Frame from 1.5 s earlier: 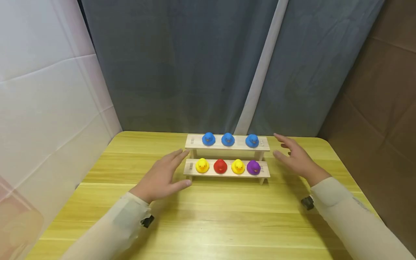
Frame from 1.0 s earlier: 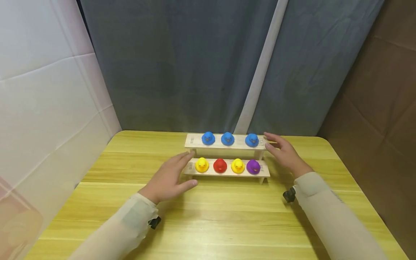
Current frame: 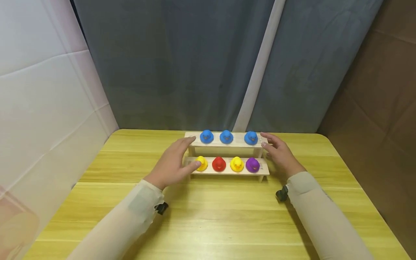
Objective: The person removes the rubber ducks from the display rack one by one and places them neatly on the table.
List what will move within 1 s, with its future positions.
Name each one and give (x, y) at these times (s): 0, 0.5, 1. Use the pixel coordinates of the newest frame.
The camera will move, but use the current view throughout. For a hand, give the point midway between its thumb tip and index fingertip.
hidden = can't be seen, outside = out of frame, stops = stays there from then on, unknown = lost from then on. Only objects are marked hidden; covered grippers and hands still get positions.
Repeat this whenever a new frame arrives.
left hand: (189, 149) (195, 140) (197, 135)

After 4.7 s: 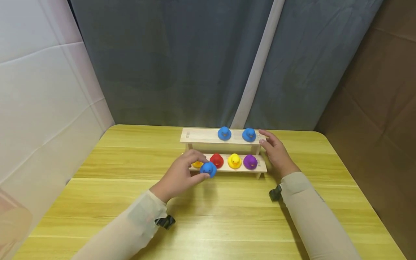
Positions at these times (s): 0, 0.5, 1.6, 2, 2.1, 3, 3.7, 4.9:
blue rubber duck: (209, 170) (206, 177) (204, 185) (202, 186) stops
left hand: (201, 170) (200, 177) (198, 185) (196, 186) (196, 186) (194, 188) (194, 190) (199, 161)

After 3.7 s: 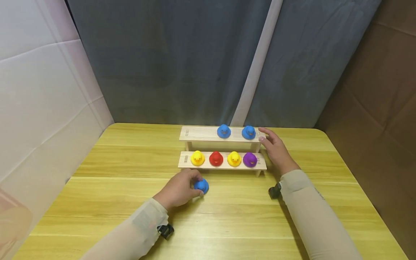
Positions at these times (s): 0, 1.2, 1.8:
left hand: (194, 188) (199, 159) (207, 140)

